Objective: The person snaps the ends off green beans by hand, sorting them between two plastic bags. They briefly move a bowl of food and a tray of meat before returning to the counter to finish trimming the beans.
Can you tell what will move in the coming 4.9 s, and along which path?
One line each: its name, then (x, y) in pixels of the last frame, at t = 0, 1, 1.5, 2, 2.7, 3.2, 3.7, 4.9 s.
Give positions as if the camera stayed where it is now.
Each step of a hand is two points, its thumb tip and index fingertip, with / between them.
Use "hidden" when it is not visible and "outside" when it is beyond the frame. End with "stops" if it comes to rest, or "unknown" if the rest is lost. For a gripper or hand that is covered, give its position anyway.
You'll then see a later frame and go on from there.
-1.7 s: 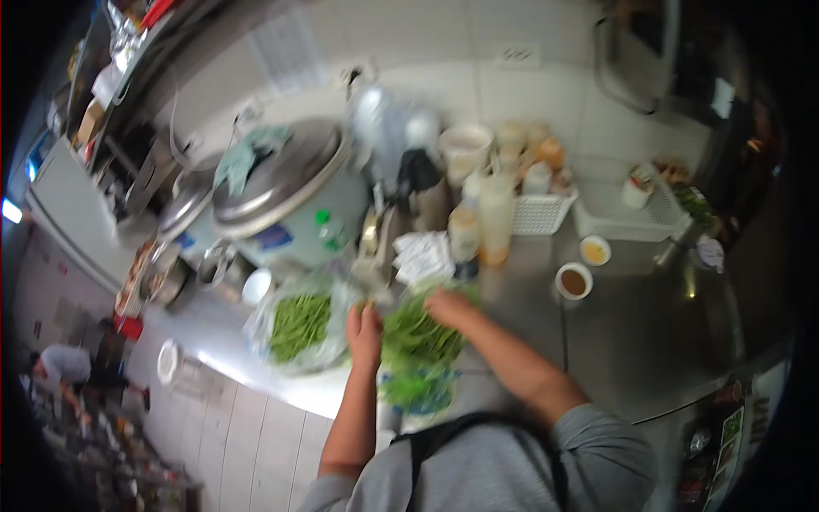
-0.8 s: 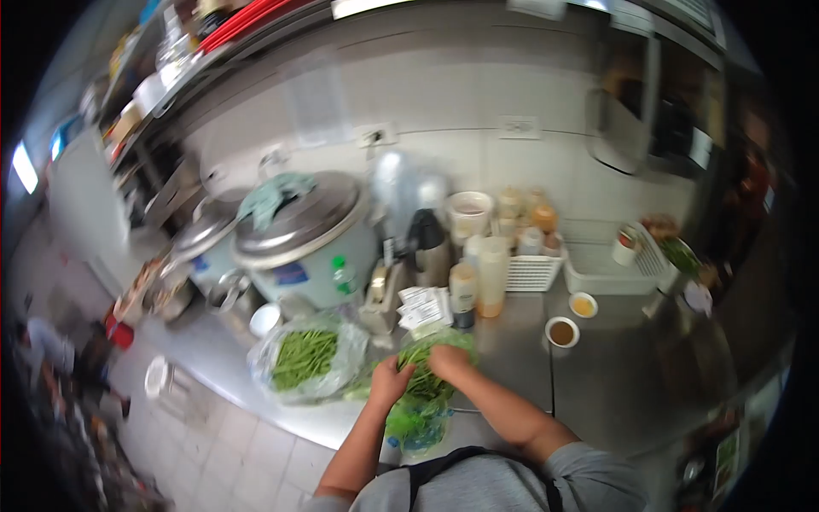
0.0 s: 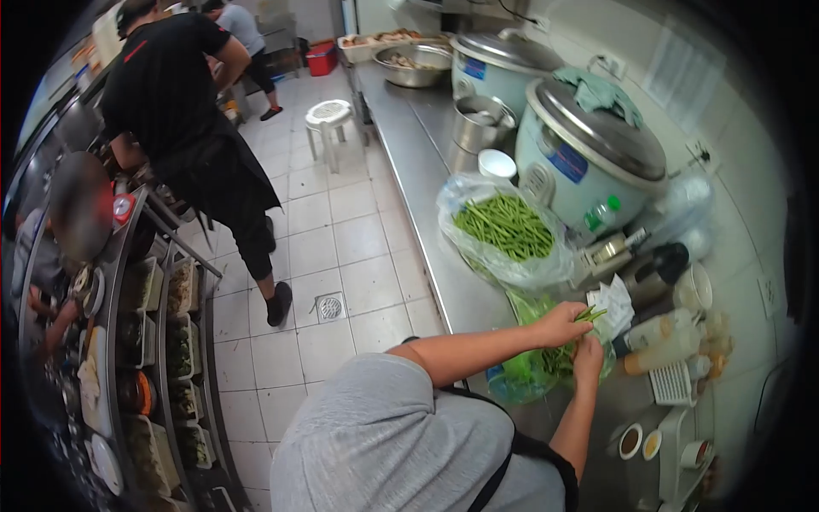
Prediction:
green bean: hidden hidden hidden hidden hidden (573, 337) (586, 328) (589, 325)
left hand: (589, 329)/(586, 326) (517, 253)/(515, 234) (508, 279)/(513, 254) (496, 246)/(480, 216) (522, 237)/(515, 222) (576, 315)/(581, 334) (586, 323)/(586, 328) (596, 327)/(599, 331)
right hand: (584, 336)/(577, 343) (576, 364)/(584, 354) (578, 366)/(585, 363) (578, 366)/(584, 366) (601, 352)/(608, 351) (576, 353)/(579, 351) (586, 339)/(590, 335) (589, 347)/(581, 349)

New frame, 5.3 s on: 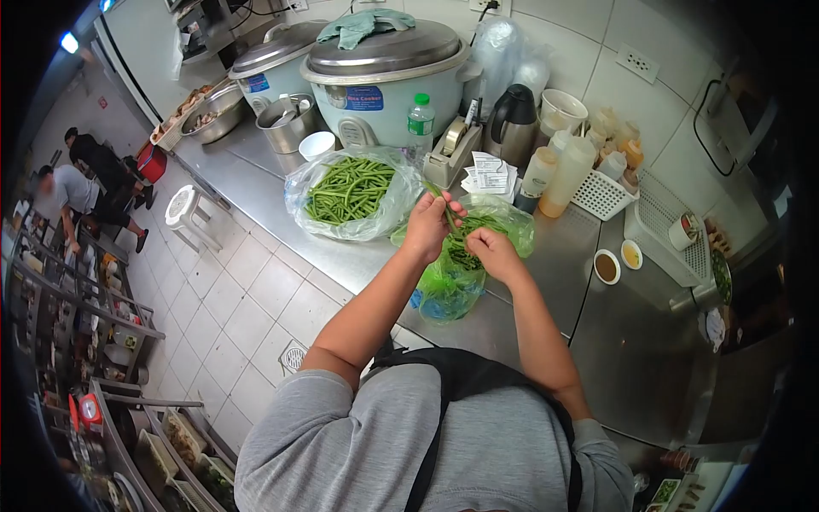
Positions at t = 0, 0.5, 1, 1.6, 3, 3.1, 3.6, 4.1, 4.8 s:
green bean: (443, 202) (421, 226) (232, 273) (221, 267) hidden hidden hidden hidden hidden
left hand: (442, 196)/(447, 196) (416, 238)/(419, 243) (227, 279)/(236, 284) (217, 271)/(223, 275) (236, 192)/(236, 180) (210, 208)/(210, 199) (143, 246)/(144, 245) (158, 312)/(161, 320) (120, 304)/(123, 309)
right hand: (471, 239)/(468, 243) (430, 226)/(428, 213) (231, 266)/(231, 273) (223, 265)/(226, 267) (349, 133)/(354, 126) (314, 133)/(318, 132) (161, 187)/(161, 185) (133, 192)/(133, 192) (107, 222)/(109, 222)

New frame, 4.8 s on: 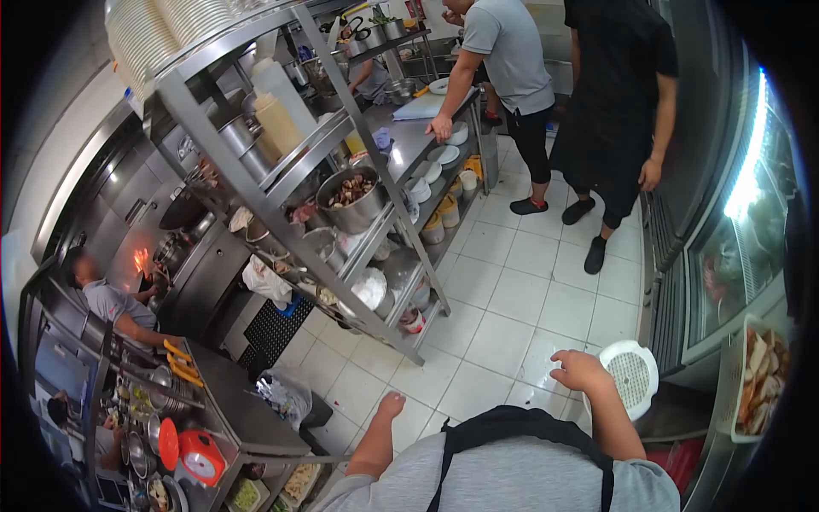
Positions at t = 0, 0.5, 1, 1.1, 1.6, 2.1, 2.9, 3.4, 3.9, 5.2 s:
left hand: (405, 398)/(400, 398) (414, 363)/(409, 373) (409, 320)/(405, 324) (403, 312)/(400, 315) (421, 302)/(420, 301) (425, 289)/(423, 293) (479, 288)/(474, 291) (563, 332)/(557, 331) (617, 366)/(617, 361) unknown
right hand: (553, 375)/(555, 361) (537, 241)/(536, 236) (506, 242)/(506, 240) (503, 250)/(506, 247) (476, 250)/(484, 247) (487, 254)/(495, 252) (559, 328)/(569, 328) (576, 447)/(582, 453) (595, 473)/(594, 481) outside

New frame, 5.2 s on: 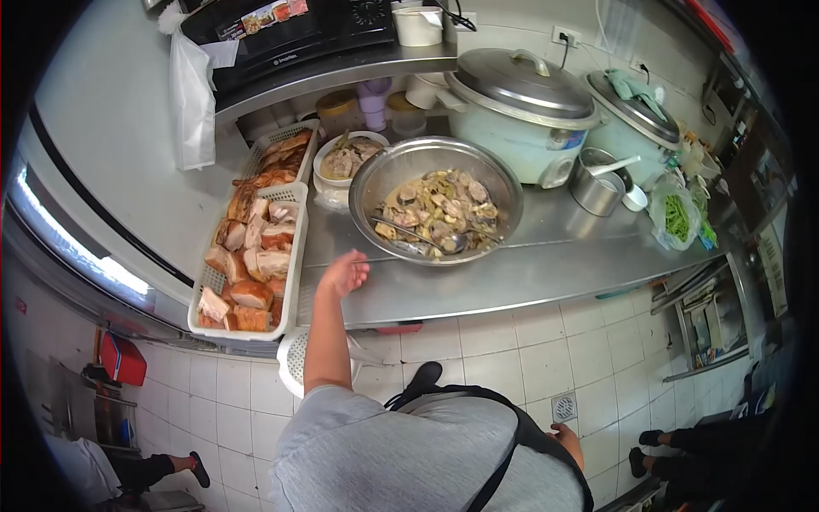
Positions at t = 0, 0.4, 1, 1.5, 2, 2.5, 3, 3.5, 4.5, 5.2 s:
white bowl of stew: (349, 159) (350, 157) (350, 152) (365, 145) (365, 145) (365, 145) hidden hidden hidden hidden
left hand: (354, 249)/(364, 258) (342, 183)/(349, 187) (340, 174)/(346, 180) (320, 189)/(308, 188) (574, 196)/(557, 177) (699, 173)/(689, 158) (740, 202)/(735, 186) (723, 208)/(716, 194) (696, 212)/(692, 204) (696, 218)/(691, 211)
right hand: (547, 437)/(555, 428) (528, 370)/(537, 363) (518, 344)/(526, 338) (556, 373)/(562, 368) (612, 428)/(615, 424) (680, 308)/(666, 304) (756, 284)/(743, 262) (717, 318)/(720, 308) (723, 239)/(720, 235) (714, 237)/(712, 235)

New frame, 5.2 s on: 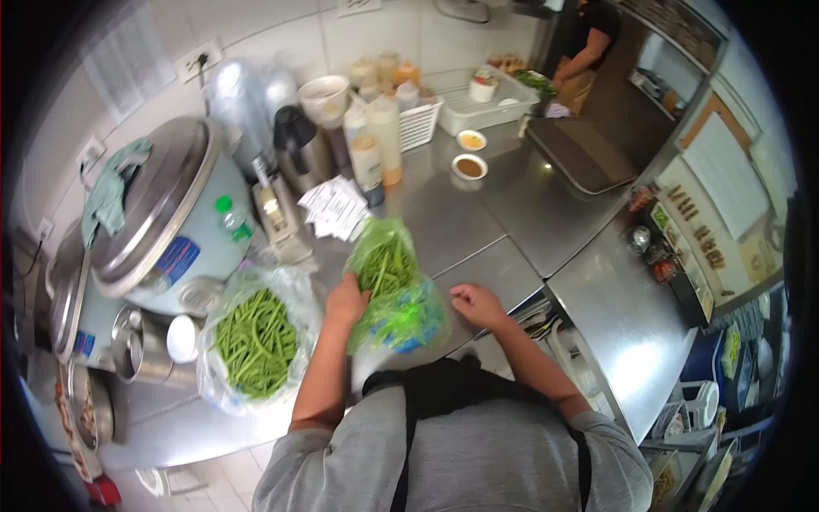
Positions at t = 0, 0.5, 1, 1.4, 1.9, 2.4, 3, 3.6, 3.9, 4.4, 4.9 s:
green plastic bag of beans: (390, 282) (383, 286) (370, 291) (378, 284) stops
green bean: hidden hidden hidden (374, 278) (337, 263) (343, 269) hidden hidden hidden hidden hidden
green bean: hidden hidden hidden hidden hidden hidden hidden (379, 287) (380, 277) (359, 271) (330, 289)
left hand: (368, 291)/(354, 279) (350, 290)/(346, 274) (339, 299)/(340, 290) (367, 295)/(365, 291) (345, 268)/(346, 264) (342, 271)/(341, 265) (245, 315)/(237, 306) (369, 290)/(371, 284) (373, 280)/(371, 280) (340, 258)/(345, 256) (323, 282)/(327, 284)
right hand: (457, 301)/(456, 291) (446, 294)/(443, 285) (372, 280)/(367, 267) (385, 265)/(388, 268) (373, 276)/(380, 280) (376, 248)/(375, 257) (381, 305)/(384, 303) (387, 290)/(392, 288) (390, 260)/(387, 266) (382, 278)/(379, 281) (375, 235)/(372, 250)

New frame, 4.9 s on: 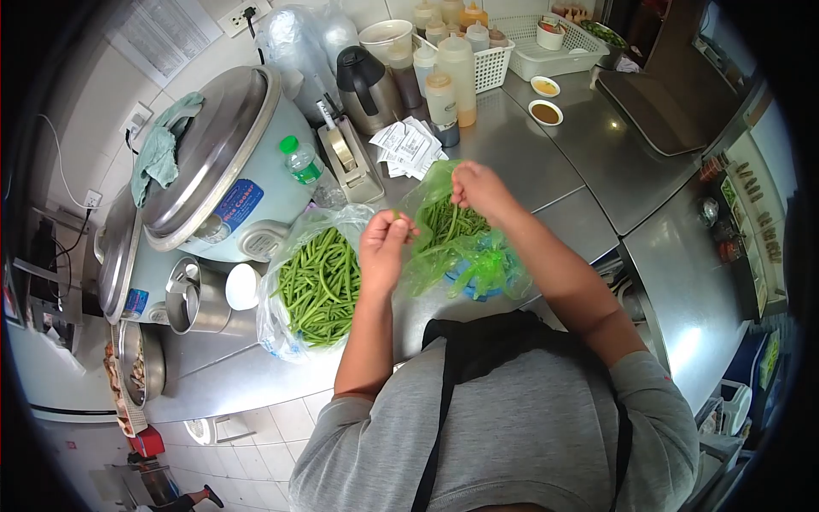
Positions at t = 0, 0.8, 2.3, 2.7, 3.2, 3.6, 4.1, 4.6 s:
green bean: hidden hidden hidden hidden hidden (445, 205) (422, 191) (403, 205)
left hand: (402, 219)/(406, 222) (425, 221)/(421, 208) (305, 254)/(293, 248) (401, 207)/(400, 198) (420, 226)/(414, 224) (423, 220)/(419, 219) (435, 203)/(434, 206) (424, 217)/(427, 212)
right hand: (456, 172)/(453, 189) (457, 198)/(460, 199) (413, 246)/(410, 241) (436, 186)/(435, 184) (471, 195)/(465, 185) (472, 196)/(473, 195) (471, 199)/(469, 196) (467, 199)/(460, 196)

